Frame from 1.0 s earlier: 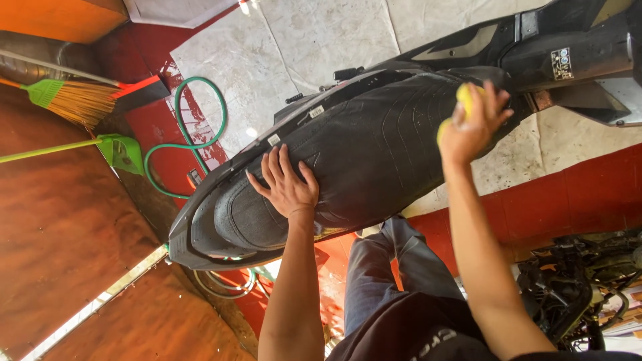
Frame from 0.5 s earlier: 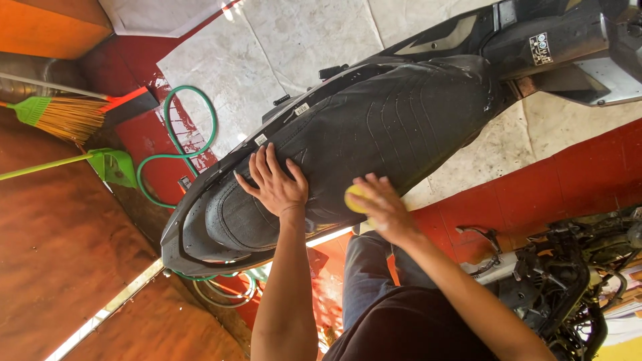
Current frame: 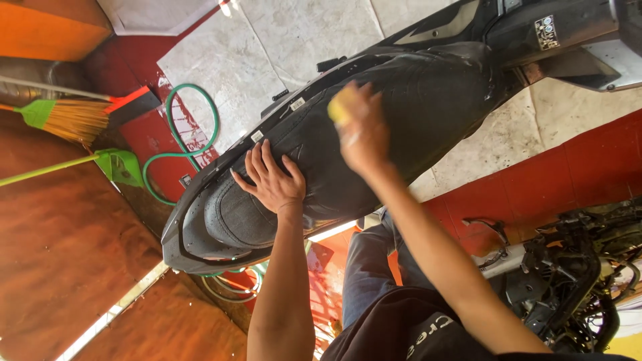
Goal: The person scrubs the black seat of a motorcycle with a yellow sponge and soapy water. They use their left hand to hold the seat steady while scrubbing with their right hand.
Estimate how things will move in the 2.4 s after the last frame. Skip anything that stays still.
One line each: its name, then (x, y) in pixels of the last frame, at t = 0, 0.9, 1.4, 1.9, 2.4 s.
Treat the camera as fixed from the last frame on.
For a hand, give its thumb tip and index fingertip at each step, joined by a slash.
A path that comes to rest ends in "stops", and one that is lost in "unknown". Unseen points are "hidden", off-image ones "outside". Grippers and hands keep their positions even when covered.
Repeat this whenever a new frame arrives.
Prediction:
yellow sponge: (342, 108) (327, 120) (375, 66) (423, 132) (362, 147)
right hand: (341, 122)/(351, 88) (325, 130)/(313, 110) (392, 80)/(379, 66) (428, 145)/(409, 128) (360, 162)/(345, 152)

